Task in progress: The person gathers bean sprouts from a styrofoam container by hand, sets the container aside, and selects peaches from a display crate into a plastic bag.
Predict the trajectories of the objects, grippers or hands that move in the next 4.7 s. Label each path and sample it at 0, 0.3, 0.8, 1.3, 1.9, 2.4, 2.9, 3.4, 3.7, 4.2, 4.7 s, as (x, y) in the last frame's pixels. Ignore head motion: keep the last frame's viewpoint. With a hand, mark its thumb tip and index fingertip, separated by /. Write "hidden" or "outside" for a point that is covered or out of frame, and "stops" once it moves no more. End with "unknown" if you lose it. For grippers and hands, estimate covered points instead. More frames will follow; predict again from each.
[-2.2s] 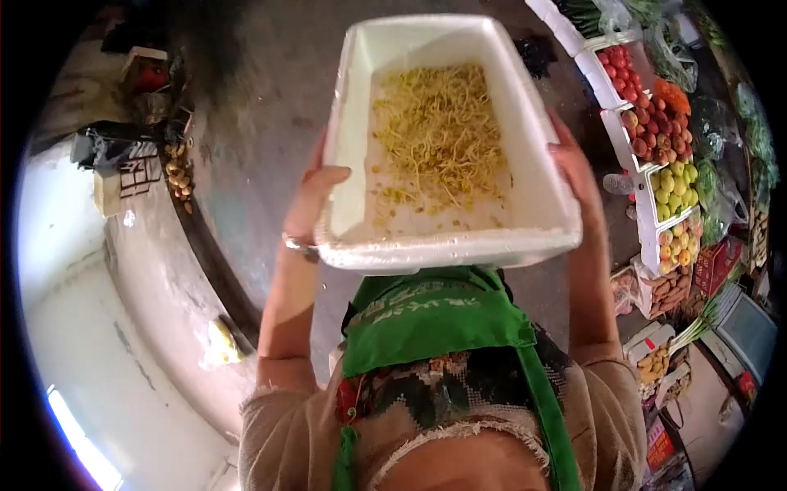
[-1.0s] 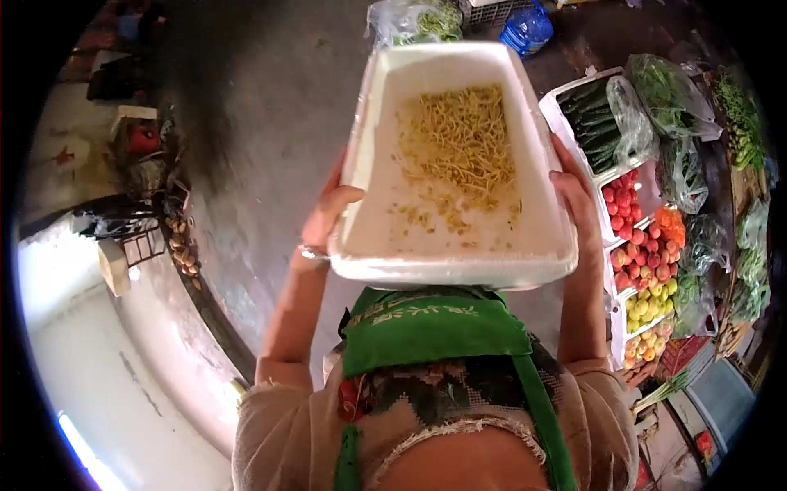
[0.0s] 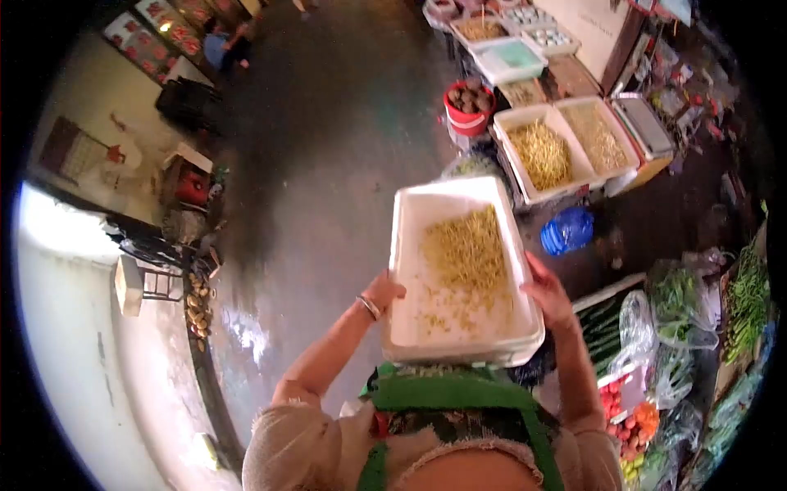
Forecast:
white styrofoam box: (462, 273) (461, 247) (495, 185) (504, 164) (508, 159) stops
handful of yellow bean sprouts: (470, 248) (470, 248) (470, 248) (470, 248) (481, 215) (479, 218) (513, 203) hidden hidden hidden hidden
left hand: (399, 291)/(396, 273) (405, 258)/(403, 243) (455, 198)/(446, 173) (467, 190)/(452, 167) (470, 186)/(457, 154) (474, 185)/(461, 151) (478, 185)/(458, 156) (480, 187)/(457, 158) (484, 185)/(466, 151) stops
right hand: (524, 287)/(524, 254) (611, 176)/(608, 150) (570, 193)/(563, 183) (535, 87)/(525, 75) (499, 165)/(497, 151) (500, 181)/(489, 149) (537, 139)/(533, 123) (527, 144)/(523, 126) (519, 179)/(502, 160) (482, 150)/(483, 138) (503, 154)/(504, 139)

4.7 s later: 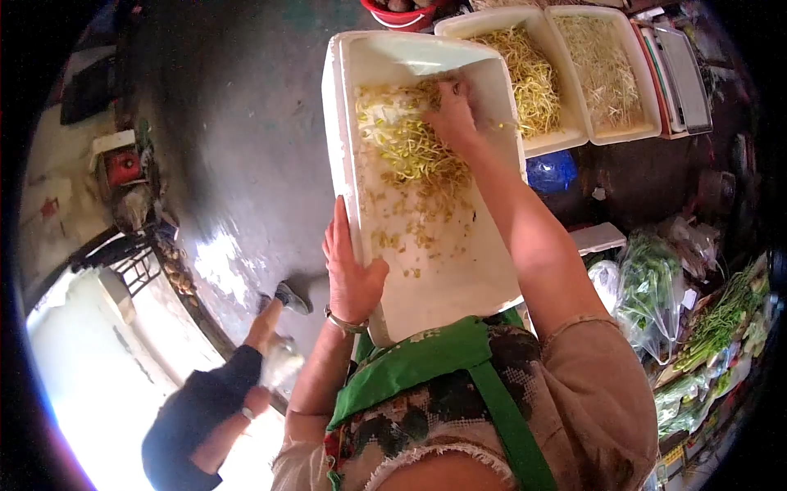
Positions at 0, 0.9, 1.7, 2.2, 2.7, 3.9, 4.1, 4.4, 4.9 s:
white styrofoam box: (425, 187) (419, 185) (418, 184) (418, 182) (416, 184) (422, 184) (417, 185) (417, 185) (406, 183)
small handful of yellow bean sprouts: hidden (419, 162) (494, 112) hidden hidden hidden hidden hidden hidden
small handful of yellow bean sprouts: hidden hidden hidden hidden (410, 163) (422, 179) (470, 152) hidden hidden
left hand: (369, 263)/(341, 197) (367, 263)/(331, 201) (366, 262)/(328, 204) (366, 266)/(329, 205) (369, 265)/(332, 207) (371, 259)/(333, 204) (370, 259)/(331, 205) (369, 258)/(331, 205) (344, 239)/(321, 192)
right hand: (430, 114)/(435, 85) (425, 176)/(418, 153) (489, 122)/(486, 98) (545, 95)/(551, 69) (418, 186)/(405, 155) (430, 186)/(420, 167) (464, 156)/(461, 135) (526, 116)/(533, 88) (488, 166)/(491, 114)

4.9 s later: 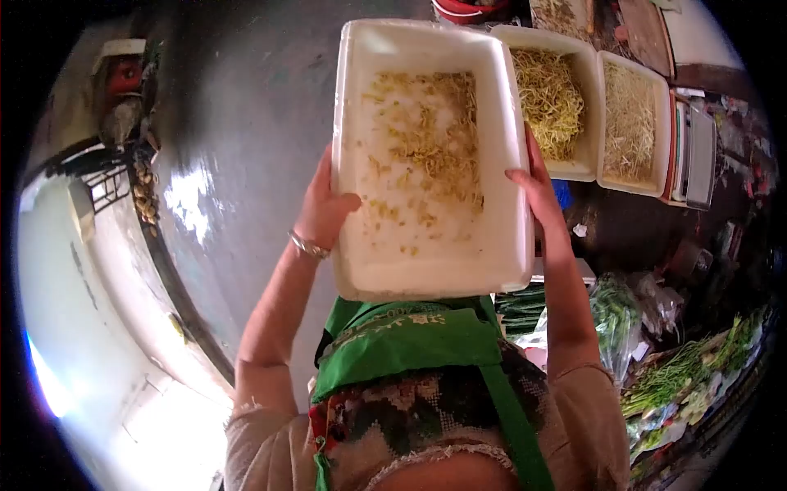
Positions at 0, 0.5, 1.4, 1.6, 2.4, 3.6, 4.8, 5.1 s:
white styrofoam box: (430, 162) (403, 160) (348, 159) (365, 168) (375, 169) (378, 177) (390, 173) (388, 178)
clump of brownish bean sprout scraps: hidden hidden hidden hidden hidden hidden (417, 219) (396, 234)
left hand: (351, 199)/(339, 145) (328, 192)/(324, 154) (291, 189)/(292, 161) (301, 195)/(307, 169) (291, 183)/(260, 163) (309, 106)/(327, 78) (308, 94)/(325, 70) (319, 94)/(336, 72)
right hand: (510, 172)/(527, 125) (476, 151)/(486, 106) (417, 141)/(430, 88) (436, 150)/(440, 101) (439, 127)/(424, 89) (372, 169)/(362, 139) (448, 182)/(437, 166) (414, 235)/(403, 221)

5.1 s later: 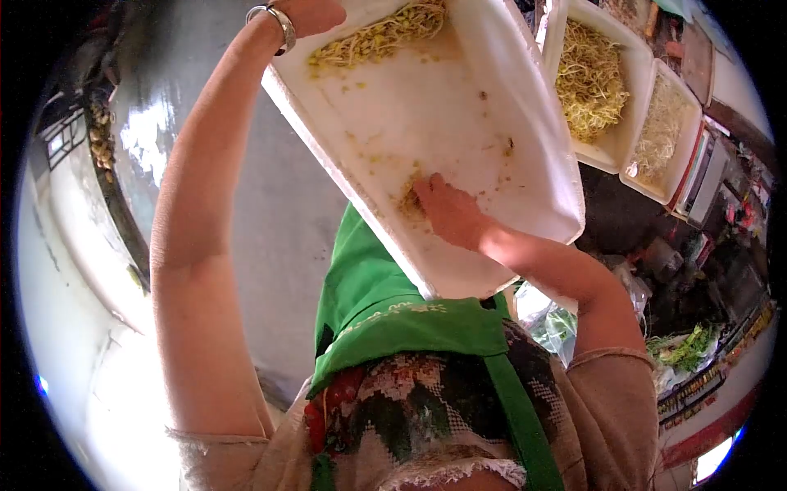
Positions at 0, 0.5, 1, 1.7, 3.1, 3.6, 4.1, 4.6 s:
white styrofoam box: (430, 133) (445, 138) (459, 139) (461, 139) hidden (460, 143) (458, 145) (453, 137)
clump of brownish bean sprout scraps: (416, 199) (429, 212) (429, 212) (453, 226) stops
left hand: (356, 1)/outside (348, 1)/outside outside outside unknown
right hand: (438, 203)/(425, 182) (390, 172)/(368, 141) (484, 130)/(475, 114) (482, 216)/(479, 214) unknown

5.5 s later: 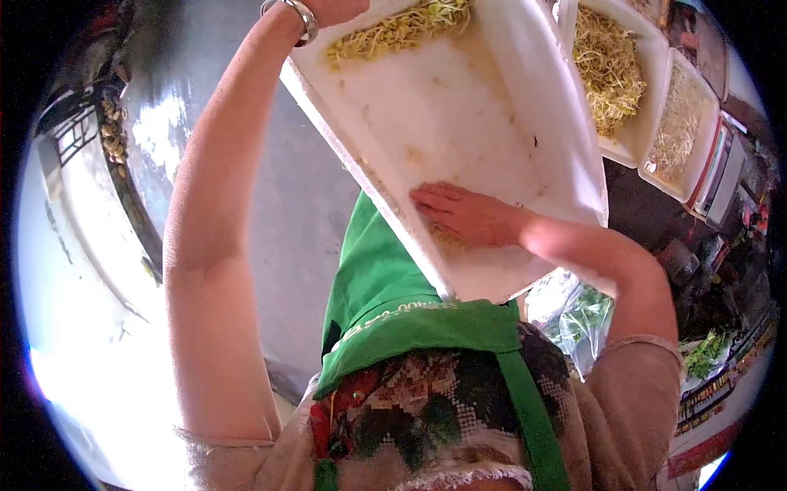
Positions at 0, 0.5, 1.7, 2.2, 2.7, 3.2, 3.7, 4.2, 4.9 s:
white styrofoam box: (453, 133) (449, 131) (435, 119) (401, 130) (273, 157) (197, 198) (161, 197) (127, 204) (99, 188)
clump of brownish bean sprout scraps: (448, 233) (455, 224) hidden hidden (323, 188) (159, 56) (240, 3) (72, 115) hidden
left hand: outside outside (323, 23)/outside (277, 63)/(284, 27) (178, 150)/(166, 118) (161, 260)/(153, 248) (170, 285)/(163, 280) (150, 277)/(148, 276) (108, 250)/(110, 251)
right hand: (442, 228)/(420, 204) (472, 187)/(478, 173) (440, 259)/(439, 248) (434, 259)/(435, 246) (328, 205)/(333, 194) (136, 78)/(159, 46) outside (70, 115)/(77, 109) unknown

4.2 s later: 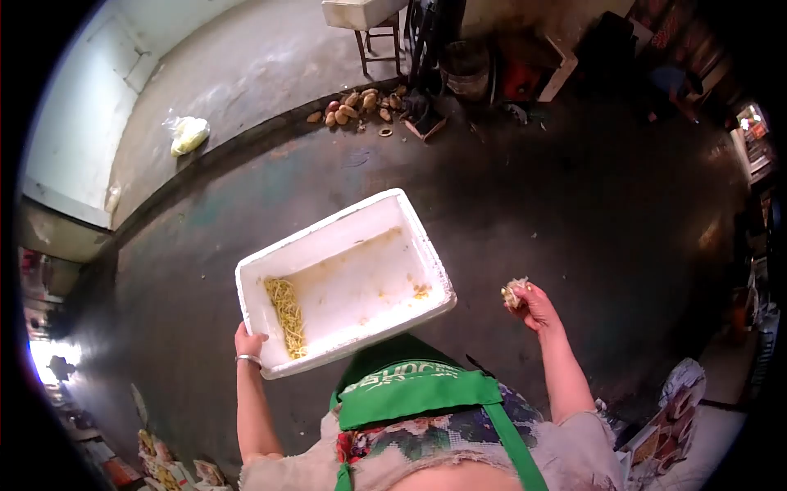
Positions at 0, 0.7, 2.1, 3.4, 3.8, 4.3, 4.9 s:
white styrofoam box: (344, 282) (350, 188) (372, 149) (366, 108) (403, 40) (434, 54) (432, 24)
clump of brownish bean sprout scraps: (515, 293) (465, 39) hidden hidden hidden hidden hidden
left hand: (265, 336)/(257, 318) (274, 226)/(267, 217) (302, 175)/(297, 169) (306, 153)/(326, 128) (360, 78)/(367, 59) (389, 86)/(398, 70) (387, 64)/(392, 46)
right hand: (515, 285)/(512, 282) (474, 30)/(461, 31) (405, 165)/(405, 164) (366, 124)/(347, 130) (415, 59)/(398, 60) (439, 66)/(425, 67) (442, 47)/(427, 48)

